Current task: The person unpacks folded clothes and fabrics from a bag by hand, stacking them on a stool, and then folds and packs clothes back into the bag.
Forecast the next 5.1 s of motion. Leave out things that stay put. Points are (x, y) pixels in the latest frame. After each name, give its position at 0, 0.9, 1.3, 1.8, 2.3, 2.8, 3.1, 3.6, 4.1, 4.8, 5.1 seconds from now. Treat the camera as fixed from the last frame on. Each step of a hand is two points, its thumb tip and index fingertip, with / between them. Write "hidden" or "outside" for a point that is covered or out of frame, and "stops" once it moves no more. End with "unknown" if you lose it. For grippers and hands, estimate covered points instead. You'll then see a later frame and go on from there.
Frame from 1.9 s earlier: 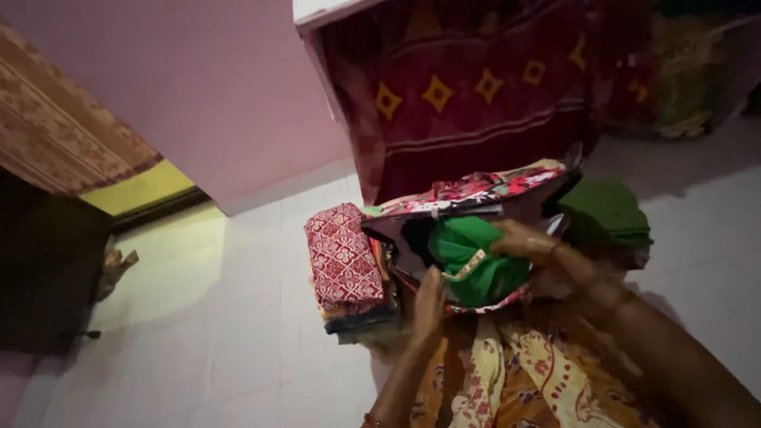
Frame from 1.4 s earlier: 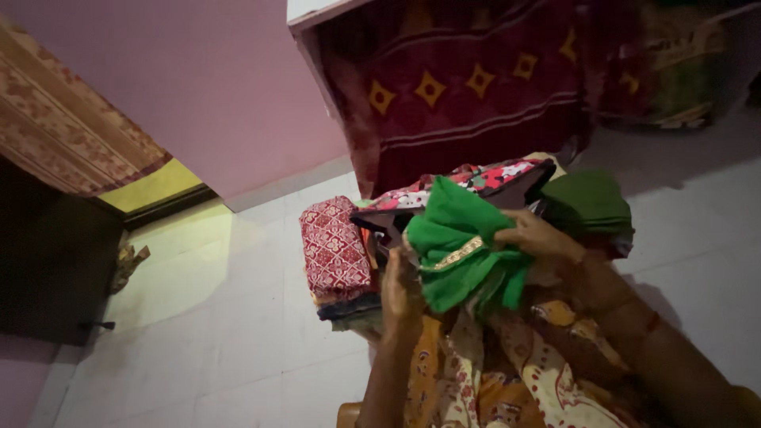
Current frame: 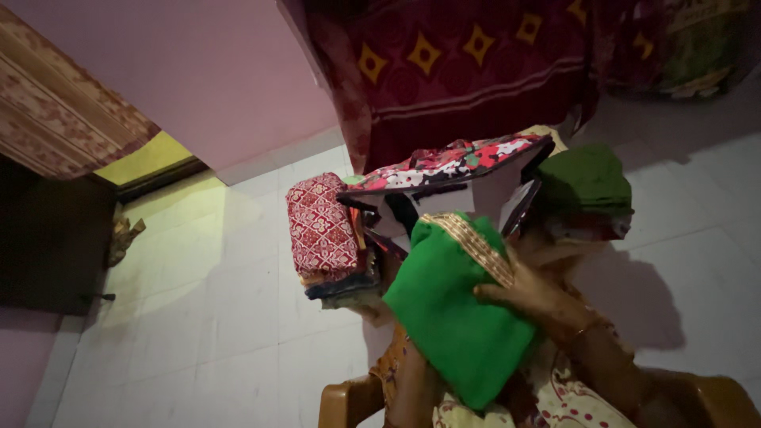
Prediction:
bright green cloth with gold border: (461, 304) (468, 267) (470, 279) (486, 274) (433, 268) (605, 199) (641, 193) (578, 182) (584, 196) (576, 188) (580, 182)
left hand: (423, 322)/(440, 316) (462, 281)/(451, 262) (467, 286)/(446, 253) (457, 294)/(462, 251) (414, 244)/(408, 231) (587, 199)/(567, 162) (622, 200)/(609, 180) (564, 196)/(549, 194) (573, 214)/(553, 216) (494, 272)/(485, 253) (417, 301)/(415, 265)
right hand: (477, 297)/(497, 233) (507, 288)/(497, 266) (495, 294)/(480, 275) (620, 231)/(596, 185) (521, 192)/(468, 221) (658, 211)/(640, 190) (685, 176)/(667, 185) (597, 167)/(602, 165) (604, 177)/(617, 178) (577, 170)/(606, 137) (460, 219)/(466, 216)

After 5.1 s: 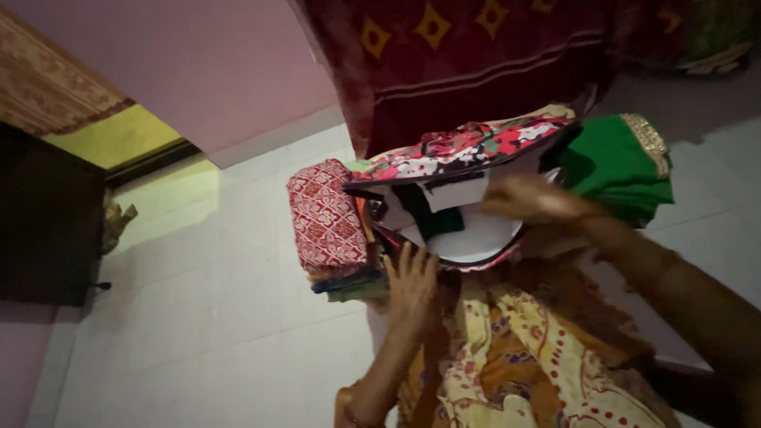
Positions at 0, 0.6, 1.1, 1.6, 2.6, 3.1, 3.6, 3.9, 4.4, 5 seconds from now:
dark teal folded cloth: (434, 219) (434, 219) (419, 214) (420, 215) (450, 217) (504, 263) (463, 306) (410, 335) (308, 299) (296, 229)
pink floral zippered bag: (458, 193) (446, 195) (446, 189) (447, 186) (451, 180) (420, 199) (444, 193) stops
left hand: (435, 294)/(432, 257) (430, 297)/(432, 260) (432, 300)/(429, 264) (435, 301)/(425, 261) (433, 283)/(427, 248) (386, 266)/(386, 248) (450, 305)/(422, 260) (391, 341)/(387, 305) (287, 295)/(300, 282) (275, 223)/(288, 220)
right hand: (482, 208)/(487, 204) (441, 190)/(447, 189) (426, 201)/(433, 186) (442, 205)/(439, 197) (498, 188)/(474, 179) (531, 238)/(525, 215) (483, 298)/(480, 257) (435, 303)/(429, 290) (331, 275)/(335, 250) (311, 218)/(316, 202)

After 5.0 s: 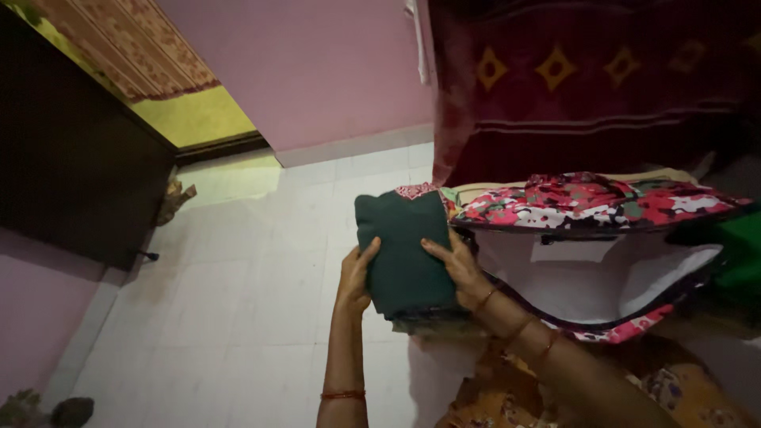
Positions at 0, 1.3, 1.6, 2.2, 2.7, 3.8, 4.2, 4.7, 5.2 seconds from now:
dark teal folded cloth: (407, 252) (414, 245) (417, 244) (416, 236) stops
left hand: (376, 239)/(383, 237) (387, 235)/(389, 237) (390, 234)/(372, 231) (436, 230)/(414, 200) (437, 231)/(415, 200) (613, 318)/(624, 296) (740, 349)/(734, 340) (744, 299)/(734, 300) (755, 297)/(749, 298)
right hand: (423, 243)/(424, 226) (441, 243)/(446, 213) (443, 248)/(453, 214) (434, 279)/(436, 241) (437, 276)/(439, 241) outside outside outside outside

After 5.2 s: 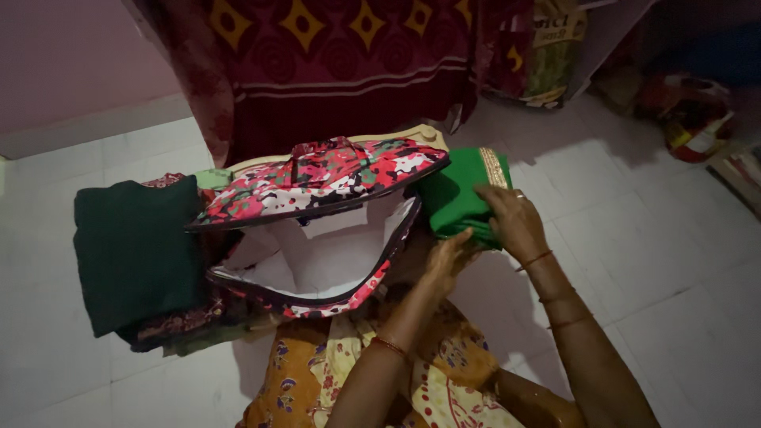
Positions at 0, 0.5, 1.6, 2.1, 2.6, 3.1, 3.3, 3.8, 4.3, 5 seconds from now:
bright green cloth with gold border: (466, 195) (468, 206) (473, 208) (480, 210) (506, 211) (499, 292) (439, 377) (357, 367) (346, 377) (279, 286)
left hand: (470, 233)/(470, 232) (459, 222)/(467, 228) (456, 218)/(430, 200) (471, 219)/(433, 199) (500, 231)/(485, 185) (479, 379)/(462, 295) (372, 416)/(388, 316) (253, 342)/(329, 306) (283, 331)/(330, 320) (291, 332)/(298, 297)
right hand: (494, 218)/(480, 190) (490, 234)/(482, 228) (497, 207)/(493, 200) (509, 204)/(499, 202) (532, 209)/(523, 192) (524, 261)/(510, 208) (473, 303)/(452, 248) (371, 292)/(374, 267) (391, 334)/(367, 330) (354, 269)/(309, 202)

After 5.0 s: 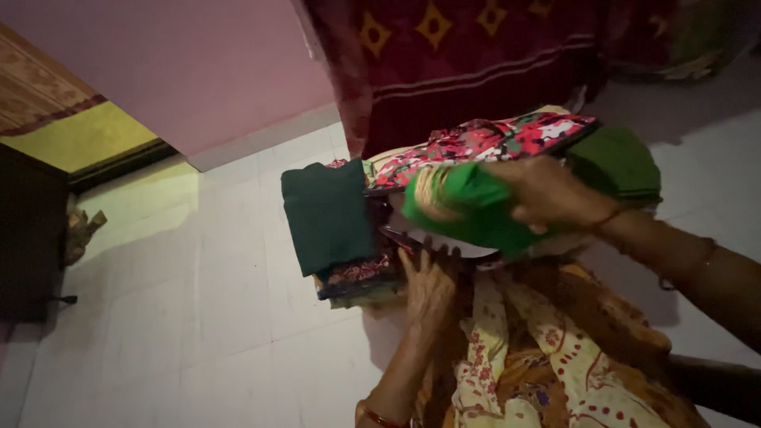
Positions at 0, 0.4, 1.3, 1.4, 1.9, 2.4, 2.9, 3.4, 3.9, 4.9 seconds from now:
bright green cloth with gold border: (466, 207) (484, 204) (453, 220) (451, 221) (445, 219) (438, 210) stops
olive green folded garment: (616, 164) (616, 164) (616, 164) (616, 164) (616, 164) (616, 164) (616, 164) (616, 164) (599, 163) (615, 168)
left hand: (446, 274)/(453, 243) (454, 287)/(452, 271) (441, 287)/(446, 273) (444, 279)/(446, 267) (442, 316)/(453, 278) (455, 276)/(454, 267) (447, 275)/(453, 252) (510, 287)/(517, 270) (600, 237)/(591, 219) (618, 162)/(590, 127)
right hand: (514, 208)/(475, 154) (456, 192)/(464, 192) (474, 193)/(480, 194) (473, 196)/(479, 198) (454, 215)/(458, 214) (452, 265)/(454, 263) (469, 238)/(468, 236) (664, 146)/(646, 137) (616, 162)/(625, 153) (602, 202)/(624, 168)

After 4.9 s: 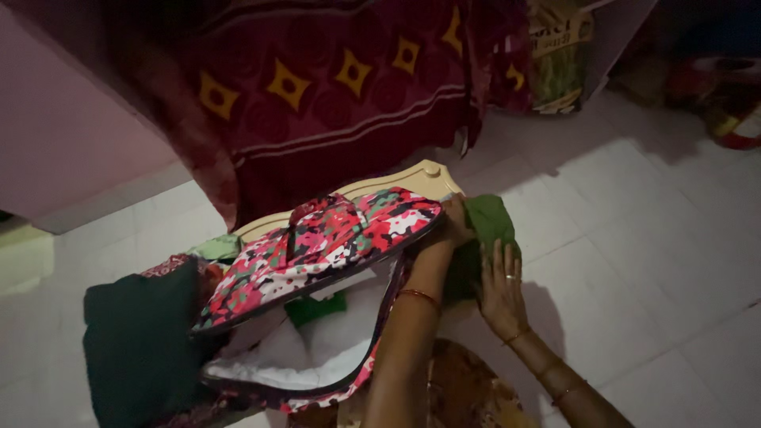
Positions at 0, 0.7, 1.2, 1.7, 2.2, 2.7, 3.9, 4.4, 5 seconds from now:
olive green folded garment: (482, 240) (532, 260) (632, 291) (368, 336) (350, 315) (312, 270) (376, 272) (391, 281) (398, 276)
pink floral zippered bag: (319, 291) (319, 291) (319, 291) (319, 291) (335, 290) (328, 294) (362, 296) stops
left hand: (486, 228)/(456, 192) (519, 283)/(524, 263) (608, 366)/(577, 283) (263, 335)/(293, 304) (247, 240)/(279, 238) (278, 243)/(267, 219) (367, 292)/(376, 285) (387, 300)/(379, 287) (383, 308)/(385, 296)
right hand: (473, 281)/(486, 246) (500, 290)/(529, 258) (612, 330)/(575, 272) (418, 383)/(399, 315) (358, 339)/(346, 290) (337, 271)/(318, 253) (394, 242)/(381, 231) (394, 237)/(384, 229) (401, 241)/(391, 235)

